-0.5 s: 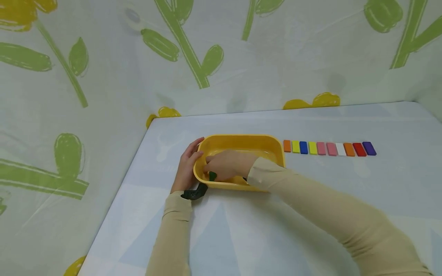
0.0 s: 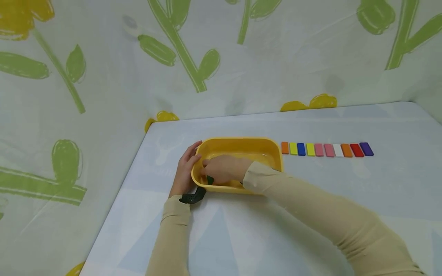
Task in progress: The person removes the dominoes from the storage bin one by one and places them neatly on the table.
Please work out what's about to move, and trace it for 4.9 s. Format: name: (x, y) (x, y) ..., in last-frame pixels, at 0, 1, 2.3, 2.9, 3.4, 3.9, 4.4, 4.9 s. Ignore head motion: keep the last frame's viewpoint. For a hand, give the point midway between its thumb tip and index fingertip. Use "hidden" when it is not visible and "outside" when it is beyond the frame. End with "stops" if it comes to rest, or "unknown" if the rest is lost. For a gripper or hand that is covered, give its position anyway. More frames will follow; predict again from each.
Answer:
green domino: (210, 180) (209, 170) (236, 149) (255, 146) (287, 140) (310, 140) (338, 129) (363, 126)
right hand: (208, 182) (205, 174) (232, 153) (252, 149) (287, 144) (311, 142) (338, 130) (362, 126)

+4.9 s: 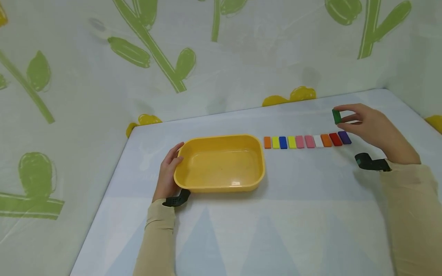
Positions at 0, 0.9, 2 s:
green domino: (337, 117) (354, 132) (353, 136)
right hand: (336, 116) (350, 133) (353, 135)

